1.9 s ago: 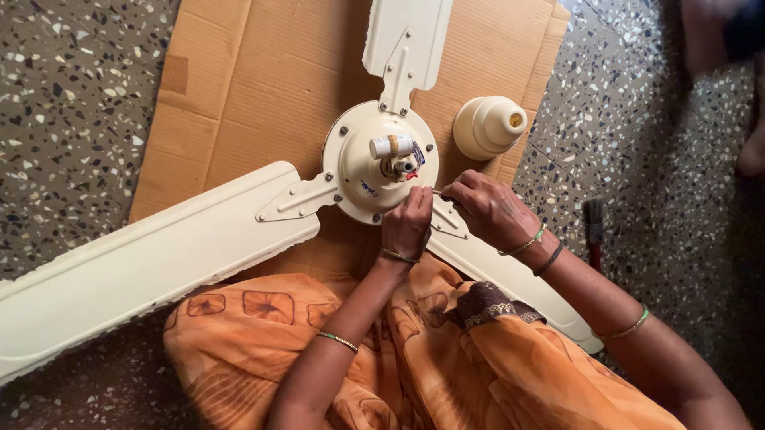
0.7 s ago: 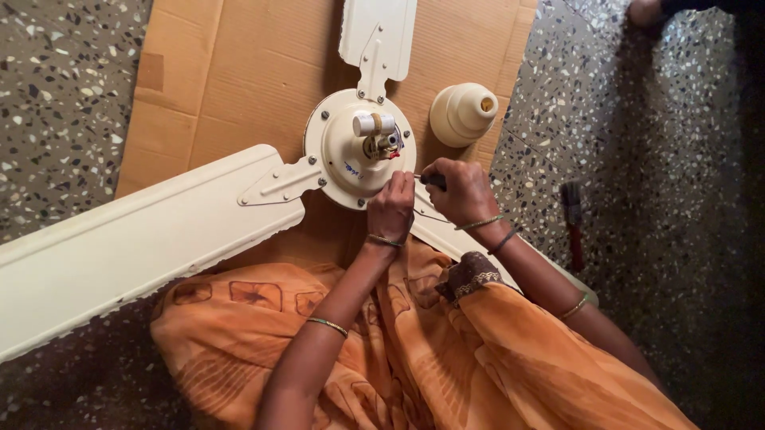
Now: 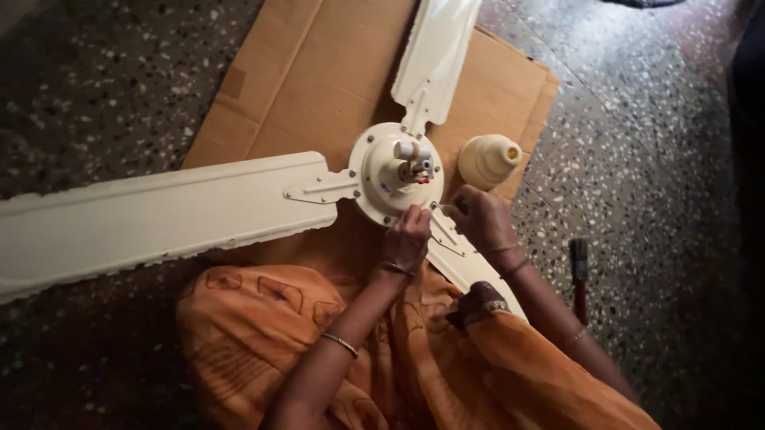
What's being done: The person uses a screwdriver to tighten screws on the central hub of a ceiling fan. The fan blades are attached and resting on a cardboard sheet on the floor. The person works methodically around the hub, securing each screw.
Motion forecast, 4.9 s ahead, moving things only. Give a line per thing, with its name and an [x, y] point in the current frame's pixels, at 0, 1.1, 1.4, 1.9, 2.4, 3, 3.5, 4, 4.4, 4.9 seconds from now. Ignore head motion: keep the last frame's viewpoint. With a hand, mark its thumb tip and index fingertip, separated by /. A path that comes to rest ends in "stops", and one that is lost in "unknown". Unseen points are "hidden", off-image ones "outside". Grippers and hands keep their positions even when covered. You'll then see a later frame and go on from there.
black-handled screwdriver: [447, 208] [446, 220] [444, 220] [438, 219] [438, 221] [434, 223] [434, 223] [435, 226] [448, 226] [369, 207]
left hand: [423, 223]/[425, 220] [418, 214]/[422, 210] [418, 215]/[423, 210] [418, 214]/[421, 210] [418, 213]/[420, 209] [421, 226]/[426, 216] [420, 229]/[423, 220] [344, 204]/[338, 207] [369, 209]/[370, 211] [375, 207]/[371, 205]
right hand: [445, 208]/[454, 208] [440, 226]/[447, 215] [438, 226]/[446, 215] [435, 227]/[442, 215] [433, 229]/[447, 228] [442, 223]/[439, 221] [441, 226]/[440, 226] [444, 233]/[440, 223] [445, 235]/[457, 217] [378, 207]/[372, 200]

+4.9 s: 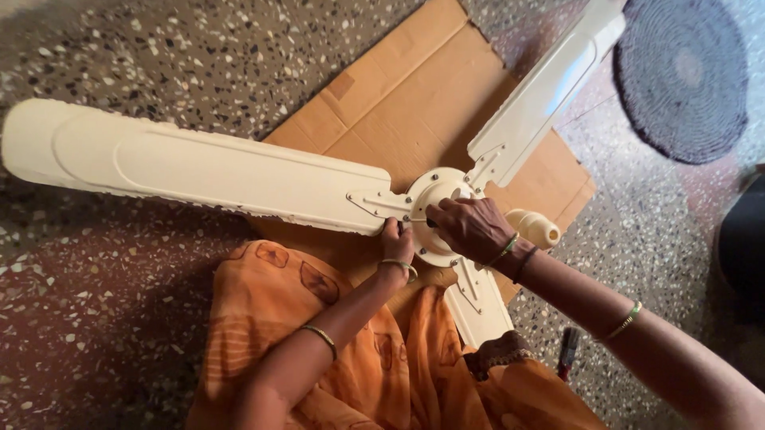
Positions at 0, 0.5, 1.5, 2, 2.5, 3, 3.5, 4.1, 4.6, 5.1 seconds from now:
black-handled screwdriver: [430, 221] [427, 218] [420, 219] [437, 205] [430, 199] [425, 201] [423, 204] [426, 196] [433, 203] [536, 231]
right hand: [439, 224]/[436, 216] [434, 219]/[434, 212] [429, 222]/[421, 212] [438, 206]/[446, 205] [437, 198]/[442, 198] [435, 203]/[434, 199] [421, 210]/[438, 212] [443, 201]/[437, 192] [438, 212]/[452, 211] [538, 242]/[540, 229]

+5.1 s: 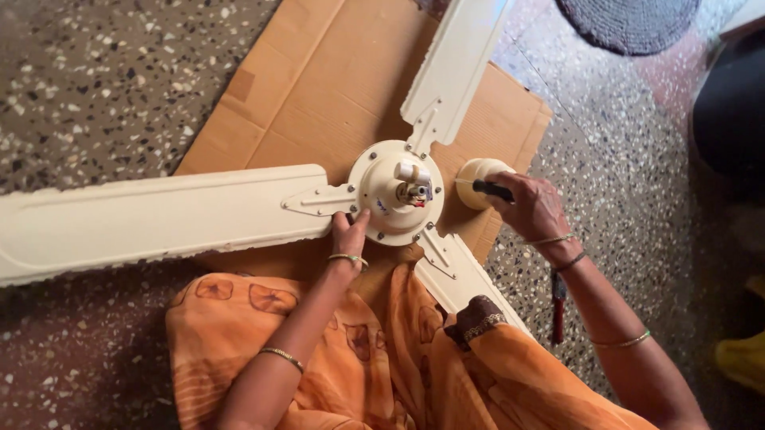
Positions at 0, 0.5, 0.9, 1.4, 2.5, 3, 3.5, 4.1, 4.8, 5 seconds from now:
black-handled screwdriver: [484, 186] [478, 163] [466, 158] [463, 159] [456, 156] [459, 159] [461, 155] [447, 153] stops
left hand: [366, 211]/[357, 217] [366, 211]/[365, 212] [371, 213]/[356, 219] [383, 214]/[366, 204] [388, 218]/[378, 210] [405, 203]/[392, 200] [431, 152]/[412, 155] [426, 151]/[408, 154] [410, 142]/[398, 154] [410, 141]/[398, 153]
right hand: [489, 197]/[488, 183] [483, 169]/[478, 160] [472, 163]/[468, 155] [469, 165]/[465, 154] [469, 154]/[461, 152] [468, 161]/[466, 160] [463, 162]/[460, 153] [451, 157]/[453, 160] [453, 157]/[454, 153] [451, 156]/[452, 152]

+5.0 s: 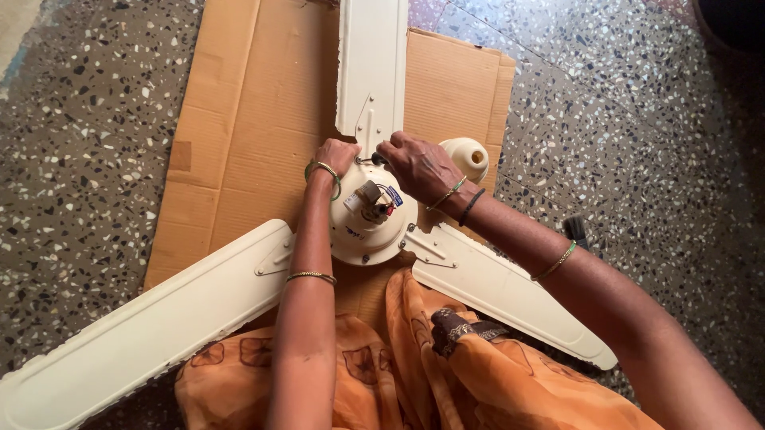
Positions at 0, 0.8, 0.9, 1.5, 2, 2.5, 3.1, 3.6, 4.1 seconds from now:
black-handled screwdriver: [378, 158] [369, 158] [368, 159] [396, 167] [447, 229] [447, 227] [437, 228] stops
left hand: [356, 147]/[352, 162] [353, 148]/[354, 163] [353, 148]/[355, 163] [348, 149]/[349, 164] [347, 139]/[345, 163] [366, 220]/[365, 215] [414, 247]/[418, 246] [413, 245]/[418, 241] [412, 242]/[412, 244]
right hand: [386, 159]/[387, 154] [384, 158]/[386, 155] [378, 156]/[387, 160] [395, 176]/[416, 177] [450, 239]/[455, 228] [451, 234]/[452, 228] [445, 232]/[446, 229] [438, 230]/[451, 235] [433, 239]/[453, 240]

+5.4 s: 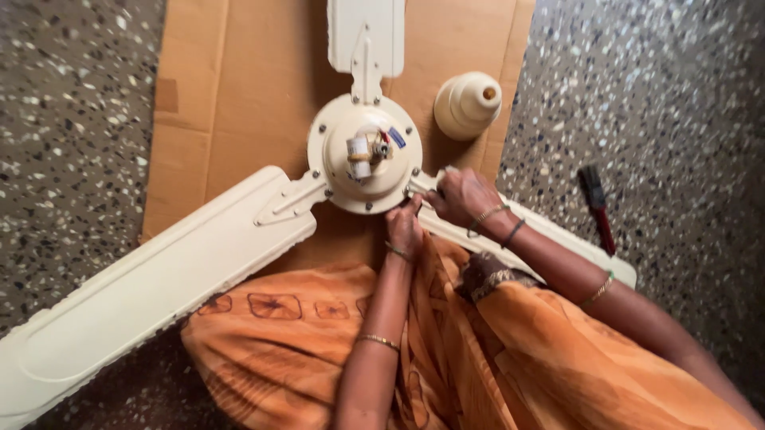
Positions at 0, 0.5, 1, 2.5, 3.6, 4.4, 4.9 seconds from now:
black-handled screwdriver: [435, 190] [442, 175] [434, 176] [432, 177] [417, 186] [426, 198] [403, 108]
left hand: [415, 198]/[418, 195] [416, 193]/[412, 188] [416, 193]/[410, 184] [414, 192]/[407, 179] [413, 194]/[409, 180] [416, 197]/[410, 184] [412, 188]/[404, 174]
right hand: [427, 195]/[449, 195] [440, 183]/[446, 171] [434, 184]/[439, 171] [429, 185]/[435, 173] [413, 194]/[429, 187] [418, 215]/[427, 194] [405, 118]/[404, 103]

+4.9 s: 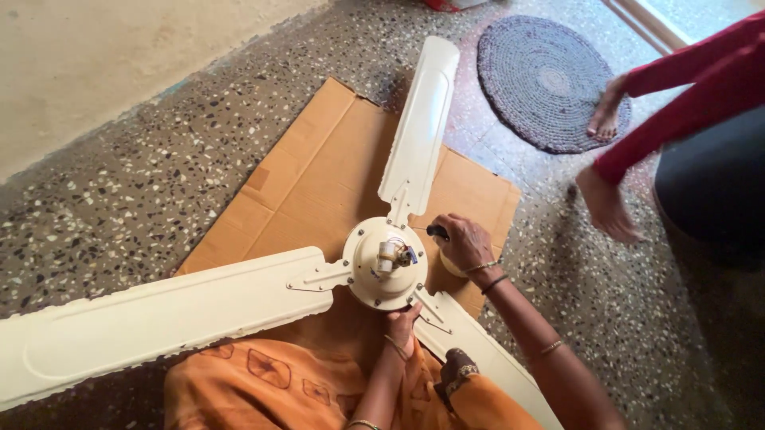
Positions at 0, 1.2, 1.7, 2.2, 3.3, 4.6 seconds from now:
black-handled screwdriver: [435, 231] [418, 224] [439, 240] [463, 290] [479, 363] [432, 289]
left hand: [420, 303]/[414, 292] [428, 306]/[423, 297] [425, 316]/[418, 300] [421, 322]/[415, 330] [381, 343]/[384, 338] [414, 299]/[412, 292]
right hand: [435, 237]/[436, 227] [422, 221]/[427, 230] [432, 239]/[437, 241] [461, 287]/[461, 287] [476, 365]/[475, 360] [433, 297]/[434, 286]

